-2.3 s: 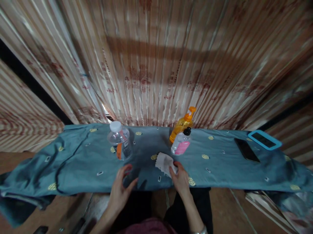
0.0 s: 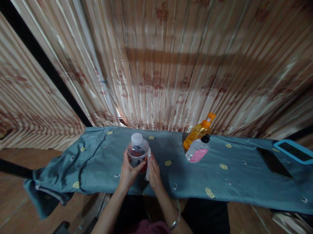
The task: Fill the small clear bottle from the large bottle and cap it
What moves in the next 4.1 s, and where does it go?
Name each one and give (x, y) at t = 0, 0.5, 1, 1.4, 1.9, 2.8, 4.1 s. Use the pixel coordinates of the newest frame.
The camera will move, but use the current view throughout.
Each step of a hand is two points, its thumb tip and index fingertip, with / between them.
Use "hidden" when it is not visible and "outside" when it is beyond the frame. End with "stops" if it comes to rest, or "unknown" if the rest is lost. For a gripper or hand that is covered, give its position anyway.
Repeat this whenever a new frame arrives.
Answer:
large clear bottle with white cap: (138, 153) (138, 149) (127, 142) stops
white tissue: (148, 164) (153, 157) (175, 146) (147, 163) (170, 155) (174, 160) (154, 171)
left hand: (143, 160)/(130, 146) (144, 159)/(130, 145) (136, 155)/(125, 146) (136, 155)/(124, 146) unknown
right hand: (146, 154)/(145, 148) (155, 151)/(155, 148) (159, 146)/(164, 142) (141, 174)/(142, 164) (158, 165)/(160, 157) (164, 170)/(165, 161) (144, 186)/(144, 174)

